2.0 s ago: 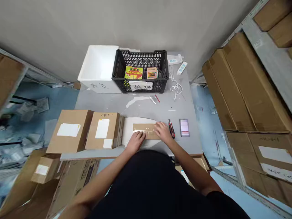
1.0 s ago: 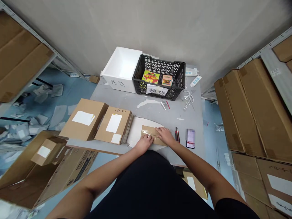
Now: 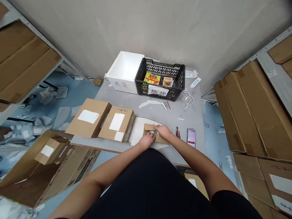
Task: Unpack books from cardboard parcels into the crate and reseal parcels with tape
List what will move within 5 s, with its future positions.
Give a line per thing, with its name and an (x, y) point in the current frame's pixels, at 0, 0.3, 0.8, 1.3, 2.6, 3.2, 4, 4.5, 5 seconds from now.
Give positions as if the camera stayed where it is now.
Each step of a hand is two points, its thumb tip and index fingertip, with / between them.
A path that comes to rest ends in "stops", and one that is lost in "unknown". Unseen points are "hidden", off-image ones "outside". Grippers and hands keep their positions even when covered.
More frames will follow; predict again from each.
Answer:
left hand: (152, 140)/(155, 137) (153, 138)/(155, 137) (153, 139)/(156, 137) (154, 137)/(156, 134) (155, 139)/(156, 139) (163, 139)/(163, 136) (165, 139)/(166, 140) (156, 142)/(161, 139) (152, 131)/(150, 131)
right hand: (159, 130)/(154, 125) (159, 130)/(155, 125) (156, 128)/(154, 127) (153, 128)/(152, 127) (151, 123)/(151, 124) (164, 128)/(162, 126) (168, 127)/(166, 126) (166, 126)/(166, 125) (161, 137)/(161, 137)

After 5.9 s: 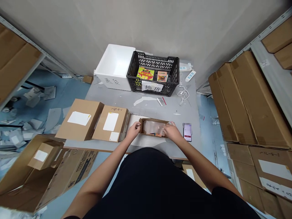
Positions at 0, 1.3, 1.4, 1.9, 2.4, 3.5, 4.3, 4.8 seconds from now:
peach book with dark blue cover picture: (157, 133) (157, 130) (157, 129) (157, 130) (154, 129) (153, 126) (158, 126) (158, 138)
left hand: (140, 127)/(141, 125) (151, 128)/(154, 124) (152, 127)/(155, 120) (154, 125)/(157, 124) (151, 124)/(153, 121) (151, 127)/(153, 122) (152, 127)/(153, 124) (158, 147)/(152, 130)
right hand: (163, 130)/(161, 129) (161, 127)/(159, 120) (160, 128)/(159, 121) (160, 127)/(160, 124) (157, 128)/(157, 127) (156, 129)/(155, 127) (169, 128)/(166, 124) (162, 140)/(159, 134)

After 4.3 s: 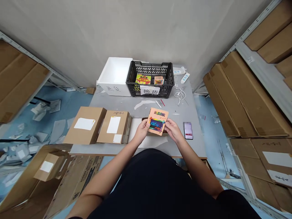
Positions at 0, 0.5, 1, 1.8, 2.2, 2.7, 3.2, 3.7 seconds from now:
peach book with dark blue cover picture: (157, 122) (157, 130) (155, 135) (155, 132) (153, 132) (155, 130) (153, 122) (156, 101)
left hand: (151, 123)/(152, 121) (158, 141)/(152, 126) (151, 140)/(151, 135) (147, 137)/(151, 133) (145, 134)/(146, 130) (147, 131)/(148, 129) (146, 120)/(146, 118) (149, 97)/(149, 94)
right hand: (166, 123)/(163, 120) (161, 134)/(158, 129) (161, 136)/(160, 134) (159, 135)/(157, 131) (161, 132)/(157, 130) (162, 126)/(159, 124) (155, 120)/(155, 118) (159, 94)/(159, 92)

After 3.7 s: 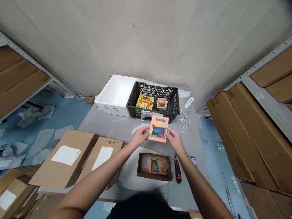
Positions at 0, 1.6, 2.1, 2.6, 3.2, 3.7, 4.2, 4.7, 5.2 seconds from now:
peach book with dark blue cover picture: (159, 129) (162, 104) stops
peach book with landscape cover picture: (157, 165) (157, 167) hidden hidden (154, 165) (159, 171) (157, 174) (156, 179) (155, 176)
left hand: (152, 134)/(153, 127) (144, 177)/(147, 175) (144, 179)/(145, 179) (144, 175)/(147, 167) (140, 171)/(142, 169) (148, 188)/(147, 169) (156, 196)/(150, 170) (147, 197)/(151, 184) (147, 192)/(146, 176)
right hand: (165, 132)/(164, 127) (153, 176)/(152, 175) (141, 162)/(143, 158) unknown

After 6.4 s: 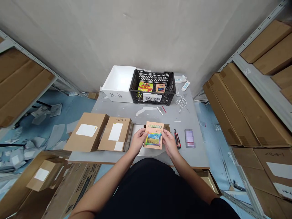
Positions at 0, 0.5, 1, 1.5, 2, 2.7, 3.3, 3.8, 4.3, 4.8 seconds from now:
small brown cardboard box: (156, 131) (156, 131) (156, 131) (156, 131) (156, 135) (158, 148) (193, 216) outside (230, 209) (230, 209)
peach book with landscape cover picture: (154, 135) (155, 130) (161, 89) stops
left hand: (149, 132)/(149, 130) (151, 124)/(150, 120) (156, 84)/(155, 82) (150, 100)/(149, 99) (147, 132)/(144, 128) (144, 143)/(147, 140) (188, 195)/(188, 188) outside outside outside
right hand: (162, 132)/(160, 129) (161, 124)/(160, 124) (166, 85)/(166, 85) (171, 98)/(171, 96) (166, 135)/(171, 128) (172, 155)/(170, 150) outside outside outside outside

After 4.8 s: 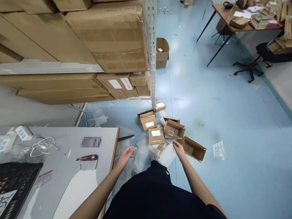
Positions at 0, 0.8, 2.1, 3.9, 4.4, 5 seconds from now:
left hand: (134, 149)/(134, 147) outside outside outside outside outside
right hand: (173, 144)/(171, 142) (106, 175)/(109, 169) outside (45, 205)/(56, 195) (20, 213)/(31, 206) (36, 206)/(46, 196)

